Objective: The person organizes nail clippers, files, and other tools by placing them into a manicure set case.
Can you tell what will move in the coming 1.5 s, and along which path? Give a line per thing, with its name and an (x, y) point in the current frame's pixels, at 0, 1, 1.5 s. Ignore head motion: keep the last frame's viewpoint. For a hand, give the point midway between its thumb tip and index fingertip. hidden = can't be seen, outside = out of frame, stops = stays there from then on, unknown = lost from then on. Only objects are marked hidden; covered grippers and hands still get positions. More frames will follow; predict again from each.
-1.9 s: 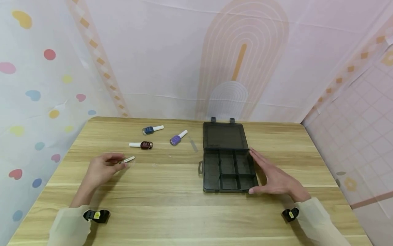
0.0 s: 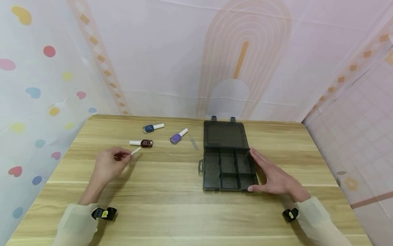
silver nail clipper: (134, 152) (161, 149) (175, 149)
left hand: (125, 155) (150, 152) (164, 153)

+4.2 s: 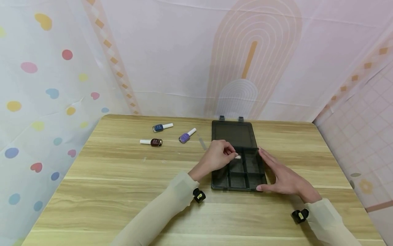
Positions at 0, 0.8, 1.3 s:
silver nail clipper: (237, 156) (240, 166) (240, 166)
left hand: (227, 155) (221, 143) (209, 138)

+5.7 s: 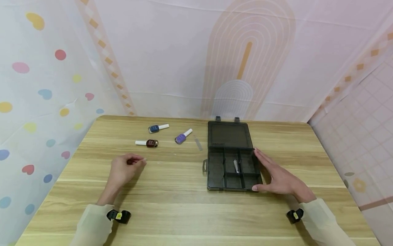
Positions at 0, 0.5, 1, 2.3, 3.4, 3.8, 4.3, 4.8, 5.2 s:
clear false nail tip: (145, 159) (156, 159) (173, 159) (215, 163) (228, 179) stops
left hand: (136, 159) (147, 159) (164, 160) (203, 164) (223, 168) (217, 162) (200, 155) (180, 151) (165, 154)

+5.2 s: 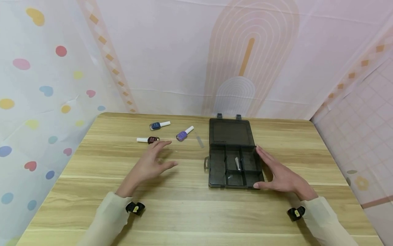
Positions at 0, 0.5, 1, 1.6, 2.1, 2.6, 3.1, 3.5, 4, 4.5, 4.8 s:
clear false nail tip: hidden hidden (161, 161) (161, 160) (164, 159) (172, 157) (184, 158) (196, 159) (210, 161) (225, 165) (233, 168)
left hand: (166, 152) (156, 159) (153, 160) (152, 159) (155, 159) (162, 158) (175, 159) (186, 160) (199, 162) (214, 166) (222, 169)

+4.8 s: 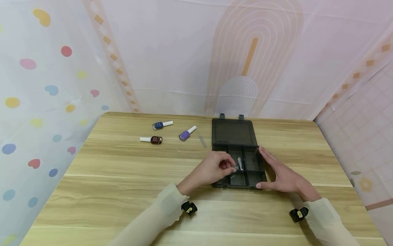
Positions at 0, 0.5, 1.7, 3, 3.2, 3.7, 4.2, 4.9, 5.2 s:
clear false nail tip: (236, 168) (238, 171) (234, 180) stops
left hand: (225, 169) (229, 169) (202, 147) (170, 150) stops

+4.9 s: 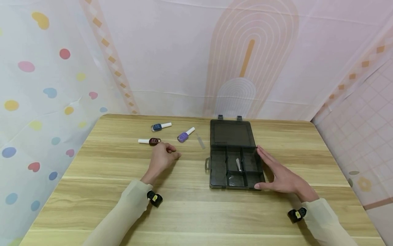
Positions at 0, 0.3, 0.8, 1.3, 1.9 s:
clear false nail tip: (177, 152) (177, 153) (177, 152) (177, 152) (187, 148)
left hand: (170, 153) (169, 153) (169, 152) (169, 151) (179, 148)

